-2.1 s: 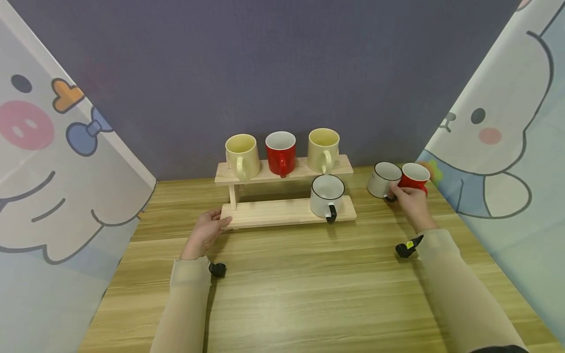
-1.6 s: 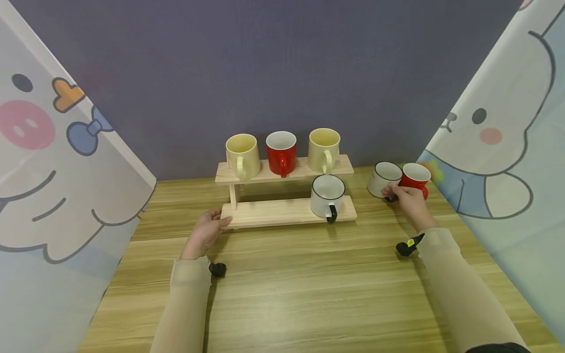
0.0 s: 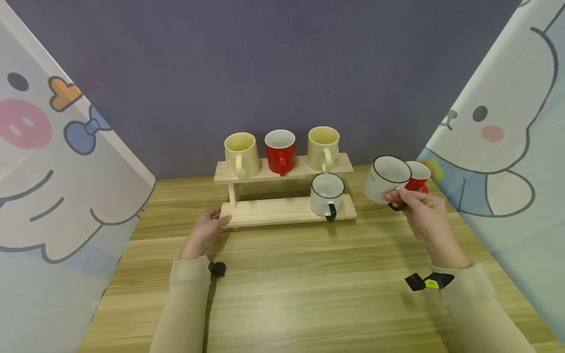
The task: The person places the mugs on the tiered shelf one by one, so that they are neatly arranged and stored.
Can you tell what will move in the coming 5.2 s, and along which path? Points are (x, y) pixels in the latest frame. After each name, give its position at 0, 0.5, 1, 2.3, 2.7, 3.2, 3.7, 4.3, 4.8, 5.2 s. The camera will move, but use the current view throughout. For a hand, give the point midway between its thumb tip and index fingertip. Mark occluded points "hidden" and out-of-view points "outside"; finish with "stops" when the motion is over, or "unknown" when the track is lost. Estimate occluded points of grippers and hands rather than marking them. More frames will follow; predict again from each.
white mug with black rim and handle: (387, 179) (371, 183) (329, 196) (287, 202) (288, 200) stops
right hand: (400, 193) (387, 199) (344, 214) (283, 218) (282, 214) (279, 214) (281, 215) (293, 223) (328, 214) (369, 197)

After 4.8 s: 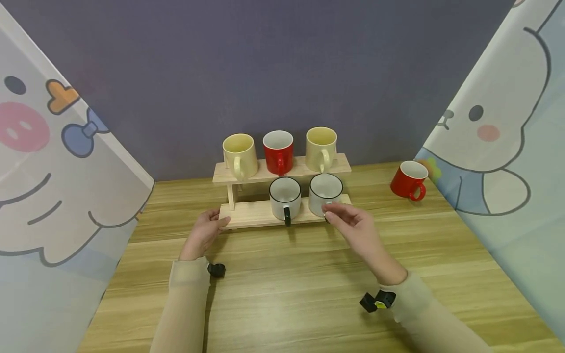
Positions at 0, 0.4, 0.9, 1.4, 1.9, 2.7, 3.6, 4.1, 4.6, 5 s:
red mug with white interior: (409, 179) (409, 179) (409, 179) (409, 179) (409, 179) (409, 179) (409, 179) (404, 181) (401, 180) (395, 182)
right hand: (327, 214) (367, 196) (404, 185) (425, 178) (438, 177) (421, 191) (416, 186) (412, 188) (410, 189) (406, 192)

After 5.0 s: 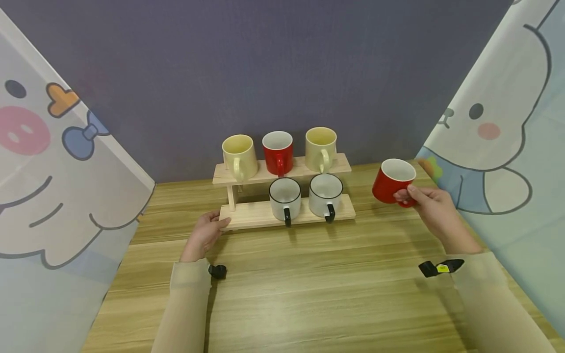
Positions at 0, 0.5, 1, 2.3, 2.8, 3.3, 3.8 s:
red mug with white interior: (394, 181) (382, 185) (360, 195) (252, 223) (246, 210) (245, 204) (245, 202)
right hand: (406, 192) (399, 200) (381, 212) (261, 242) (241, 229) (234, 221) (234, 227)

